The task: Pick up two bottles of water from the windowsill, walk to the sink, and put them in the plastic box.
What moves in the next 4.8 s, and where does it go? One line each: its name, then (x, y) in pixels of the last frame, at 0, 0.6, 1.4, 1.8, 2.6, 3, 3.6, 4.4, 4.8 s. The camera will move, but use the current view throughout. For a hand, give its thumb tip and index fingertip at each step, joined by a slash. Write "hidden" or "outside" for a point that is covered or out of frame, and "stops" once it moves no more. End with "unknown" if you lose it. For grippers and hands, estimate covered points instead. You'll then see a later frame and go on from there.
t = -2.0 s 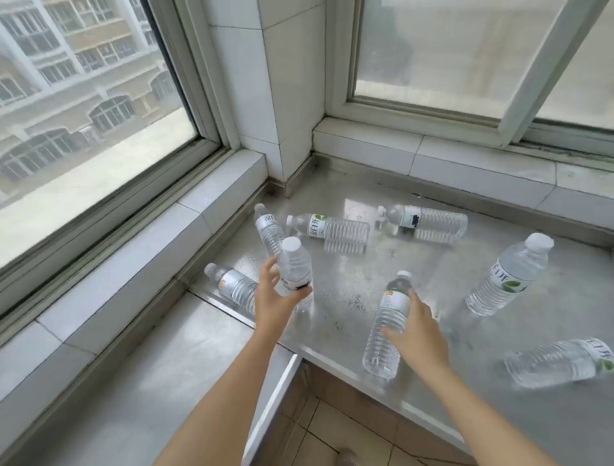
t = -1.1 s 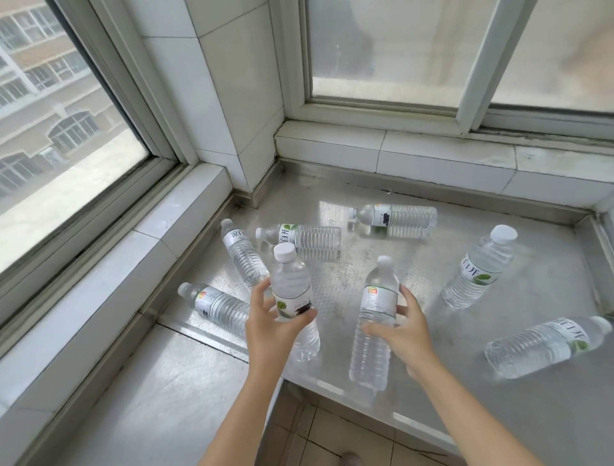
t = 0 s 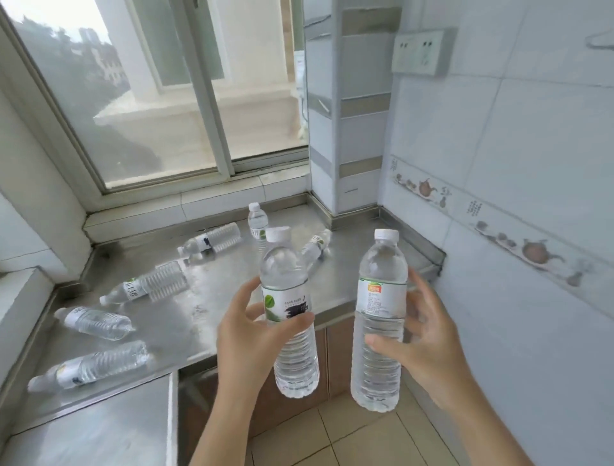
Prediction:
water bottle with black-marked leaf label: (289, 313) outside hidden hidden hidden hidden hidden hidden hidden
water bottle with orange logo label: (380, 321) outside hidden hidden hidden hidden hidden hidden hidden
left hand: (316, 320)/(271, 275) outside unknown
right hand: (366, 346)/(399, 269) outside unknown

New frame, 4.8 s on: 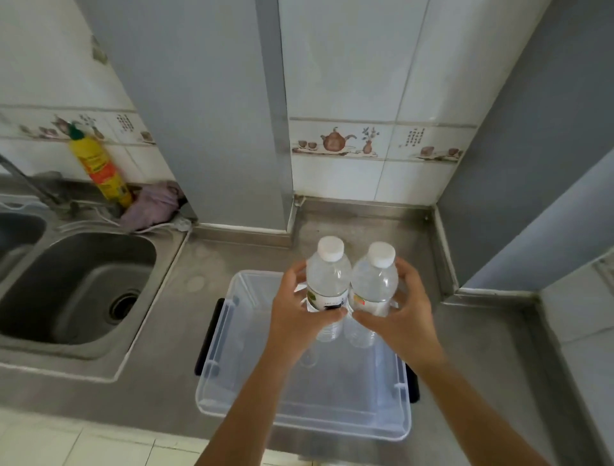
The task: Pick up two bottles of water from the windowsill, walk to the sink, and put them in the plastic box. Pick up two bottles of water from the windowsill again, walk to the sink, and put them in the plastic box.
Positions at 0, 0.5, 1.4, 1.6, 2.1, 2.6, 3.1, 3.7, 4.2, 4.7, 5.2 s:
left hand: (345, 317)/(315, 267) (344, 320)/(324, 278) (365, 305)/(358, 278) (396, 353)/(397, 324) outside unknown
right hand: (352, 316)/(383, 264) (354, 316)/(378, 279) (425, 356)/(416, 324) (447, 416)/(452, 380) outside unknown

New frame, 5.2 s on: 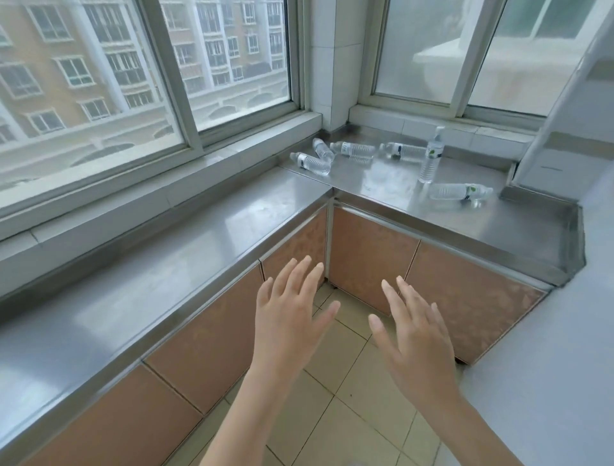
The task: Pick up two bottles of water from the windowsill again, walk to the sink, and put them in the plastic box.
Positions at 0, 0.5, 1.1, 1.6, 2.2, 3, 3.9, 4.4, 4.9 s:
water bottle with black-marked leaf label: (432, 157) (432, 157) (432, 157) (432, 157) (434, 155) (440, 138) (437, 132) (461, 151) (451, 229)
water bottle with green leaf label: (460, 192) (460, 192) (460, 192) (460, 192) (458, 193) (457, 170) (455, 157) (468, 192) (435, 283)
left hand: (334, 301)/(317, 267) (377, 212)/(365, 196) (395, 165)/(392, 156) (432, 161)/(426, 147) (440, 162)/(436, 152) (449, 140)/(444, 137) (438, 132)/(442, 127) (454, 157)/(475, 150) (437, 233)/(489, 228)
right hand: (375, 317)/(383, 285) (404, 215)/(412, 202) (414, 163)/(426, 162) (444, 165)/(454, 164) (453, 180)/(468, 195) (452, 165)/(466, 165) (442, 156)/(481, 145) (454, 184)/(510, 184) (422, 258)/(491, 299)

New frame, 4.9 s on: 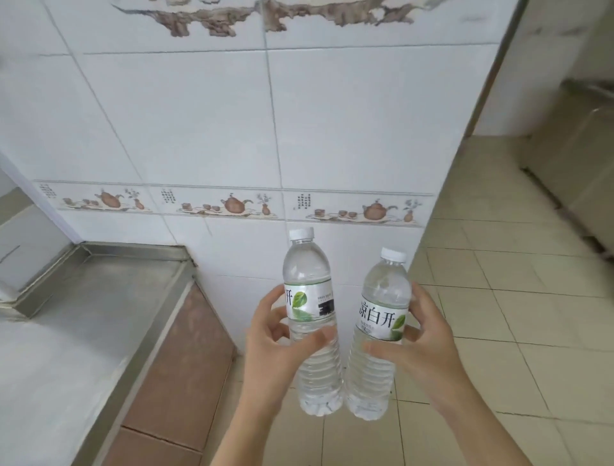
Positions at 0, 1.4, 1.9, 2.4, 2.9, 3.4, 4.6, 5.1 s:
water bottle with black-marked leaf label: (313, 322) outside outside outside outside outside outside outside
water bottle with green leaf label: (378, 333) outside outside outside outside outside outside outside
left hand: (333, 336)/(292, 284) outside outside outside outside outside outside outside
right hand: (362, 354)/(392, 278) outside outside outside outside outside outside outside

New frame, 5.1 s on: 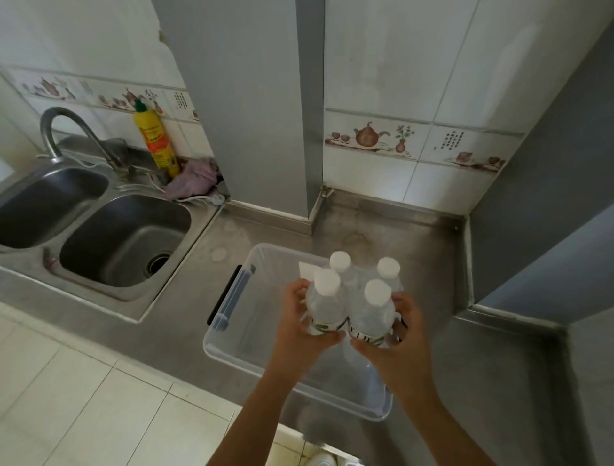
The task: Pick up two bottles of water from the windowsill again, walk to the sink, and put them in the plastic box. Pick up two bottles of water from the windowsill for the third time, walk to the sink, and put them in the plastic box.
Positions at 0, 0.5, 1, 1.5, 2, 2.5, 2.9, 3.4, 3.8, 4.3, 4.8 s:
water bottle with black-marked leaf label: (326, 309) (326, 311) (318, 318) (317, 337) (316, 361) hidden hidden hidden hidden hidden hidden
left hand: (343, 337)/(313, 288) (346, 338)/(318, 294) (346, 335)/(316, 293) (347, 356)/(357, 322) outside unknown
right hand: (349, 344)/(382, 300) (351, 336)/(376, 310) (369, 346)/(387, 314) (404, 407)/(434, 380) outside unknown

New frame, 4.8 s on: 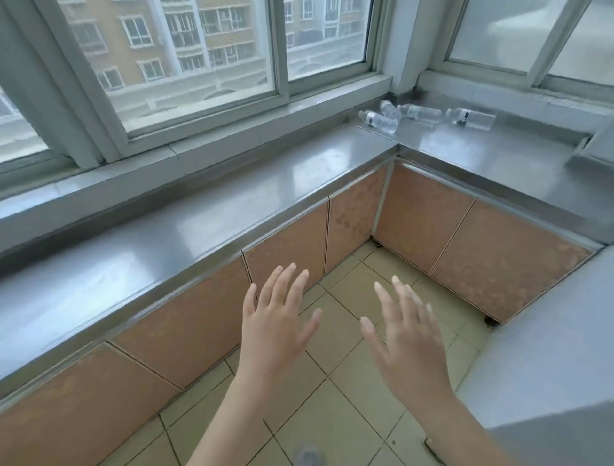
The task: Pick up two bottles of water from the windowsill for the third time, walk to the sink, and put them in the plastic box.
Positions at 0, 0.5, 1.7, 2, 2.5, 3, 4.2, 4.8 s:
water bottle with orange logo label: (379, 121) (379, 121) (379, 121) (379, 121) (379, 121) (379, 124) (386, 93) (380, 83)
water bottle with green leaf label: (420, 113) (420, 113) (420, 113) (420, 113) (420, 113) (422, 112) (418, 88) (412, 72)
left hand: (315, 308)/(301, 276) (370, 214)/(362, 195) (411, 111)/(404, 106) (409, 106)/(401, 103) (396, 111)/(383, 106) (388, 116)/(369, 110) (397, 86)/(374, 77) (392, 80)/(369, 64)
right hand: (368, 318)/(379, 291) (404, 217)/(415, 205) (438, 105)/(444, 106) (433, 102)/(436, 103) (420, 101)/(421, 100) (419, 117)/(417, 108) (416, 88)/(419, 81) (413, 74)/(413, 65)

